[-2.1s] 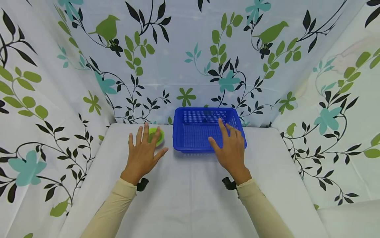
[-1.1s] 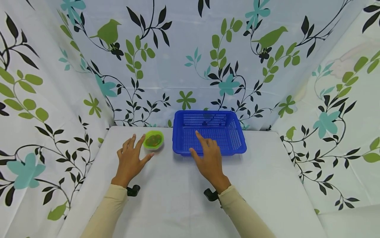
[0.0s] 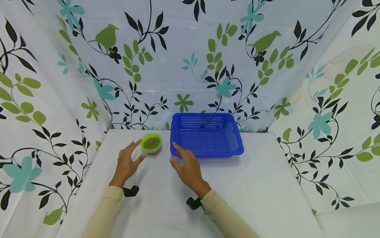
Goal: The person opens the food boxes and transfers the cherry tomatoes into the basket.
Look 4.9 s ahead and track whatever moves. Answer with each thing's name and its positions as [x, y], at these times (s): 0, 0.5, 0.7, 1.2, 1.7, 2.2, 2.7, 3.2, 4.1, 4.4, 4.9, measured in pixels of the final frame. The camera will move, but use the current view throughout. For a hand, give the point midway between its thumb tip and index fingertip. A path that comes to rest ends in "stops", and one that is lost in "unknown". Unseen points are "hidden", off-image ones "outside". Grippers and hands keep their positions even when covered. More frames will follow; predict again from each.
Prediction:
right hand: [169, 151] [165, 153] [162, 154] [155, 154] [151, 153] [151, 152] [151, 151] [150, 150] [151, 149] [151, 150] [152, 153]

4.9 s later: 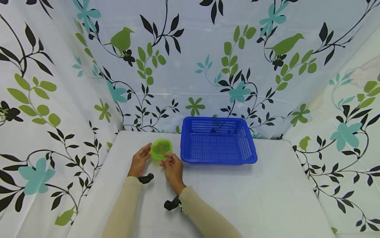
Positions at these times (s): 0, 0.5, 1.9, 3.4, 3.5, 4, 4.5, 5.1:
green plastic lid: [161, 149] [164, 157] [169, 173] stops
right hand: [162, 157] [165, 164] [171, 181] [164, 156] [164, 155] [166, 149] stops

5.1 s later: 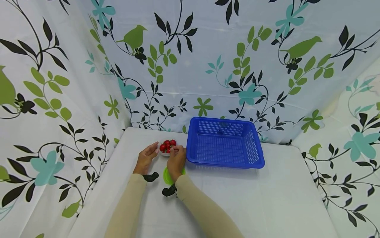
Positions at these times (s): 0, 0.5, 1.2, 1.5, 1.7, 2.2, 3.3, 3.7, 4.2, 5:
small red cherry tomato: hidden hidden [170, 143] [176, 138] [182, 136] [192, 133] [202, 136] [202, 139] [200, 140] [201, 143]
right hand: [170, 148] [165, 147] [168, 139] [176, 135] [181, 133] [192, 129] [200, 132] [201, 135] [199, 136] [200, 139]

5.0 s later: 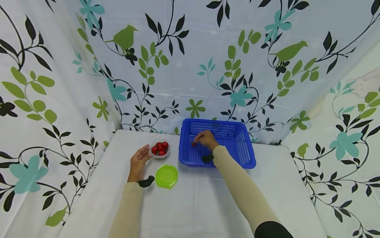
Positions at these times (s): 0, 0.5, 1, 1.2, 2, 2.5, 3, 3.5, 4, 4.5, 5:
red cherry tomato: hidden hidden hidden hidden hidden hidden hidden hidden [159, 146] [167, 141] [179, 137]
right hand: [192, 141] [193, 142] [182, 133] [175, 135] [156, 143] [156, 147] [155, 152] [155, 151] [156, 144] [165, 137] [178, 133]

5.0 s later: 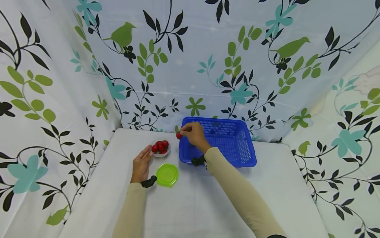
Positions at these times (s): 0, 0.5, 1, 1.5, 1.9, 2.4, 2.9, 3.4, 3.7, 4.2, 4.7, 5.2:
red cherry tomato: [179, 136] [187, 136] [192, 141] [192, 145] [193, 147] stops
right hand: [178, 132] [187, 133] [191, 138] [191, 142] [191, 143] [190, 144] [180, 135] [165, 138] [159, 140] [156, 141] [154, 142] [152, 143]

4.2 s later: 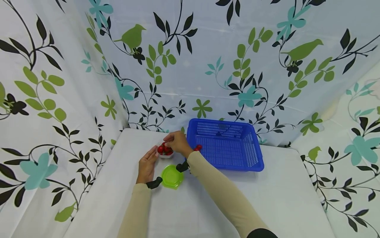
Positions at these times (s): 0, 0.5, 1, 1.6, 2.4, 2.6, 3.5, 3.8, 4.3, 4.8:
red cherry tomato: [160, 149] [160, 149] [160, 149] [161, 149] [163, 144] [164, 142] [182, 135] [188, 136] [195, 139] [200, 143]
right hand: [162, 142] [160, 143] [158, 144] [159, 144] [161, 140] [164, 138] [182, 131] [188, 132] [195, 135] [200, 139]

